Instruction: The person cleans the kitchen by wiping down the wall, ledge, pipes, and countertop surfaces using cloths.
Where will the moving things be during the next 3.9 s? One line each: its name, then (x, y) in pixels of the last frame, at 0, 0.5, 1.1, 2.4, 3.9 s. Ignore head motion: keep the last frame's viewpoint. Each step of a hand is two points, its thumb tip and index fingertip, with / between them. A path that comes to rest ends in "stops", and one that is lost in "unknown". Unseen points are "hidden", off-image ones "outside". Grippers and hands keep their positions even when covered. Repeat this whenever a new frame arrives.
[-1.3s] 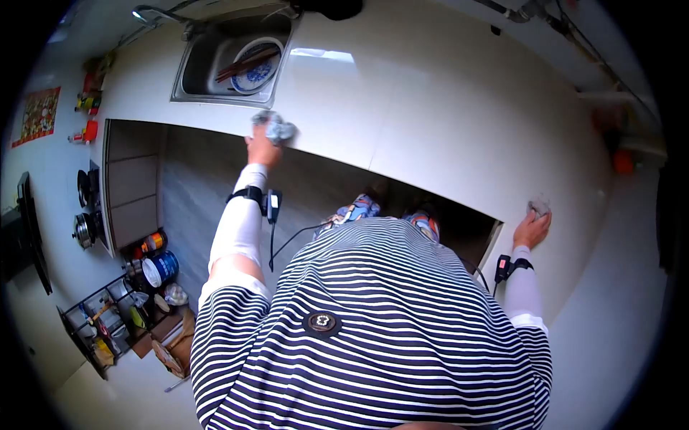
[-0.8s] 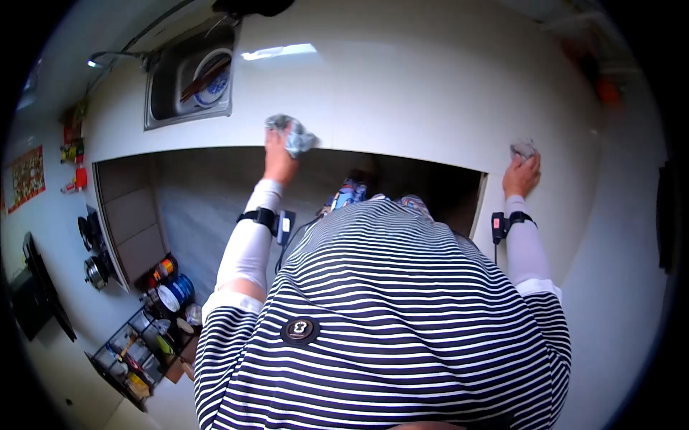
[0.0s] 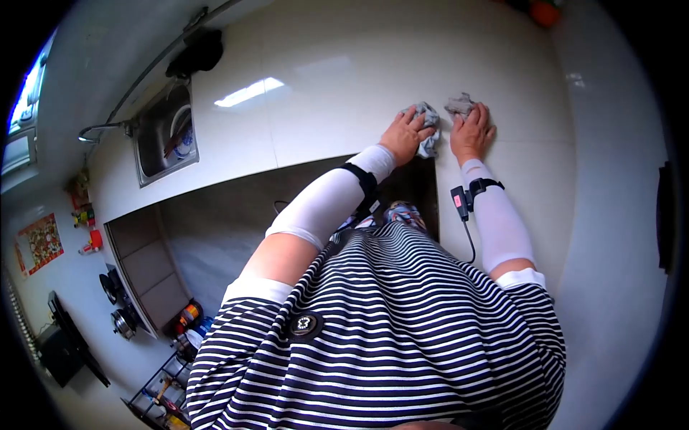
light blue cloth: (425, 127) (323, 108) (414, 115) (194, 179) (119, 204)
small grey cloth: (461, 106) (459, 106) (460, 106) (283, 129) (151, 205)
left hand: (414, 143)/(432, 128) (327, 127)/(326, 101) (401, 133)/(419, 115) (198, 190)/(195, 174) (124, 211)/(118, 200)
right hand: (458, 116)/(474, 104) (457, 117)/(474, 104) (459, 118)/(475, 106) (288, 140)/(289, 116) (152, 215)/(151, 197)

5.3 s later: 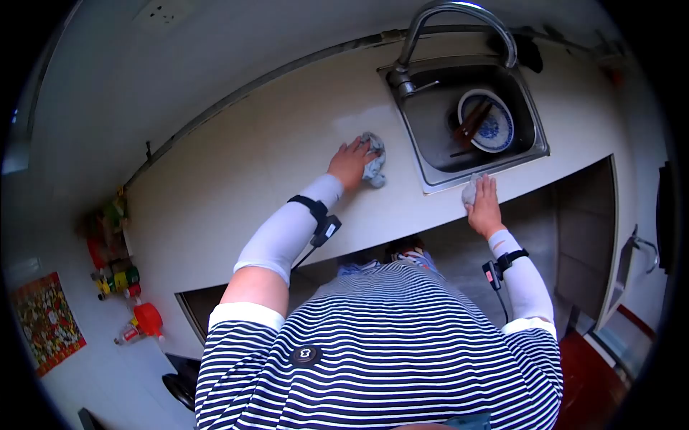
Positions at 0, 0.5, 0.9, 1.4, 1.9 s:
light blue cloth: (372, 159) (372, 83) (350, 76) (257, 110) (279, 168)
left hand: (360, 168)/(378, 154) (368, 98)/(371, 75) (354, 91)/(347, 66) (263, 120)/(249, 106) (288, 183)/(276, 161)

